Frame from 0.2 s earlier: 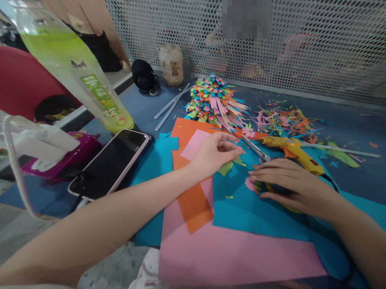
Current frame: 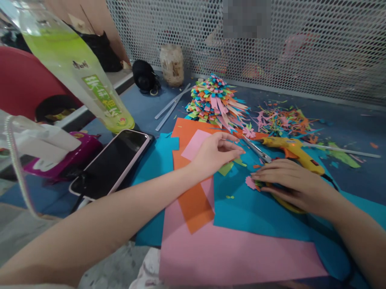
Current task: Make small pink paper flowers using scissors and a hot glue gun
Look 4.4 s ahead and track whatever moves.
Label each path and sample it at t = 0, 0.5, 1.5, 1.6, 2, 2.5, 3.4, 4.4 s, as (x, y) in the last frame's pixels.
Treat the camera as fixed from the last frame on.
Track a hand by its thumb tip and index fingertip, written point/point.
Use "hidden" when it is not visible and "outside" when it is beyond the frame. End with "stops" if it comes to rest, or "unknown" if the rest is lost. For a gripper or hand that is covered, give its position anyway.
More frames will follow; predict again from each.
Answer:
pink paper flower with green center: (251, 182) (261, 178) stops
left hand: (242, 153)/(237, 142) (242, 152)/(236, 142) (257, 171)/(254, 157) (258, 172)/(255, 159) (259, 172)/(256, 159) (254, 162)/(255, 154) (259, 173)/(257, 157) (254, 166)/(258, 155)
right hand: (263, 187)/(249, 182) (268, 173)/(257, 171) (268, 177)/(266, 163) (267, 177)/(266, 164) (268, 176)/(266, 164) stops

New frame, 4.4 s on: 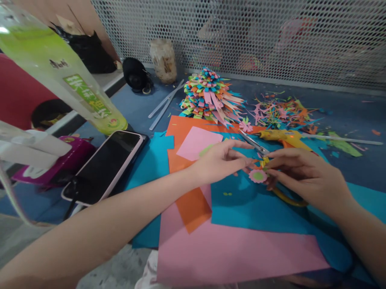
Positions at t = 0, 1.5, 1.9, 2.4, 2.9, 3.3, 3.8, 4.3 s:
pink paper flower with green center: (258, 175) (262, 168) (265, 168) (264, 168) (264, 164) (271, 167) (265, 175) (265, 175)
left hand: (252, 161)/(255, 149) (241, 159)/(253, 149) (246, 164)/(256, 151) (259, 174)/(257, 153) (257, 168)/(258, 152) (257, 165)/(259, 161) (263, 163)/(265, 167) (259, 169)/(263, 171)
right hand: (266, 168)/(264, 158) (269, 161)/(272, 154) (271, 163)/(274, 153) (271, 165)/(275, 153) (268, 169)/(270, 160) (269, 167)/(278, 170) (262, 177)/(273, 179) (263, 177)/(274, 182)

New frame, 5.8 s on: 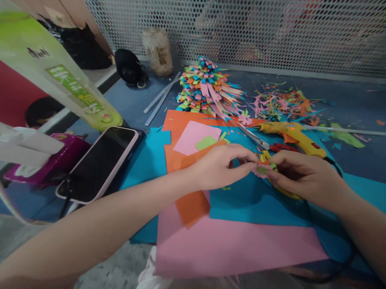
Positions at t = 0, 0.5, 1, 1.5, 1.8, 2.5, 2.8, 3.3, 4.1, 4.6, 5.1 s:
pink paper flower with green center: (262, 170) (264, 168) (265, 171) (263, 172) (262, 172) (262, 172) (261, 173) (262, 173) (262, 171) (261, 168) (253, 174)
left hand: (256, 166)/(259, 171) (258, 168)/(258, 174) (258, 167)/(258, 172) (258, 166)/(257, 171) (258, 166)/(257, 171) (257, 165)/(257, 171) (258, 165)/(257, 170) (259, 167)/(258, 172) (255, 157)/(253, 165) (224, 131)/(234, 126) (237, 152)/(257, 138)
right hand: (261, 172)/(267, 177) (263, 171)/(269, 175) (264, 171)/(268, 177) (263, 171)/(270, 178) (262, 173)/(270, 179) (262, 172)/(268, 179) (260, 173)/(265, 179) (261, 174)/(265, 179) (258, 171)/(264, 178) (258, 170)/(268, 175) (255, 176)/(256, 177)

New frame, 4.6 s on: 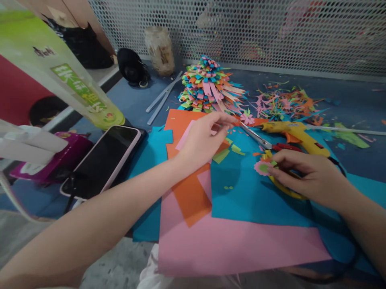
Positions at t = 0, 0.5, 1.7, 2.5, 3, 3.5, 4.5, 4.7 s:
yellow hot glue gun: (294, 132) (294, 132) (294, 132) (294, 132) (295, 133) (310, 116) (304, 122) (303, 123)
pink paper flower with green center: (264, 168) (255, 174) (261, 164) (253, 157) (245, 156) (240, 150) stops
small green paper strip: (237, 150) hidden (255, 155) (245, 149) (243, 147) (241, 146) (239, 146) (239, 145)
left hand: (226, 130)/(236, 125) (239, 152)/(259, 138) (250, 154)/(251, 133) (246, 154)/(250, 132) (242, 154)/(250, 138) (236, 145)/(238, 129) stops
right hand: (261, 170)/(270, 174) (257, 176)/(258, 177) (261, 168)/(268, 172) (299, 138)/(299, 139) (280, 140)/(301, 142) (300, 137)/(317, 126) (292, 145)/(315, 122) (292, 146)/(314, 122)

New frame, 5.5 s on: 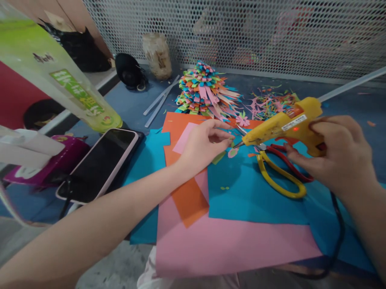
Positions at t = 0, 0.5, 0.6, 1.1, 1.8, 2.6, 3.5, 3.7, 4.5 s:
yellow hot glue gun: (290, 125) (290, 125) (290, 125) (291, 124) (296, 122) (289, 132) (292, 134) stops
pink paper flower with green center: (233, 152) (232, 152) (232, 152) (232, 152) (233, 153) (232, 150) (242, 155) (242, 157) (245, 161)
small green paper strip: (232, 144) (232, 144) (232, 145) (232, 144) (233, 145) (235, 145) (241, 146) (240, 145) (245, 154)
left hand: (232, 142)/(229, 131) (232, 142)/(228, 130) (231, 142)/(228, 130) (231, 141)/(227, 130) (232, 140)/(229, 130) (235, 141)/(231, 131) (240, 141)/(236, 131) (240, 141)/(235, 130) (243, 155)/(249, 139)
right hand: (283, 147)/(298, 128) (285, 146)/(298, 130) (284, 146)/(299, 131) (285, 146)/(301, 130) (287, 145)/(307, 124) (281, 137)/(298, 132) (248, 154)/(246, 156) (249, 157)/(247, 158) (253, 160)/(252, 163)

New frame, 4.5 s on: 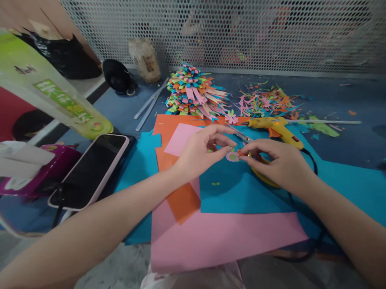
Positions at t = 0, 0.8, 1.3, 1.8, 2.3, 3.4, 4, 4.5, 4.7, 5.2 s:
left hand: (230, 150)/(234, 135) (237, 152)/(237, 134) (235, 152)/(237, 137) (236, 154)/(236, 139) (237, 155)/(236, 141) (236, 154)/(235, 142) (237, 160)/(236, 144) (236, 156)/(233, 139) stops
right hand: (239, 155)/(239, 158) (242, 155)/(243, 160) (243, 156)/(244, 159) (245, 156)/(245, 159) (244, 156)/(246, 159) (242, 157)/(244, 159) (244, 156)/(245, 159) (241, 156)/(245, 160) (242, 156)/(246, 160) (244, 158)/(248, 161)

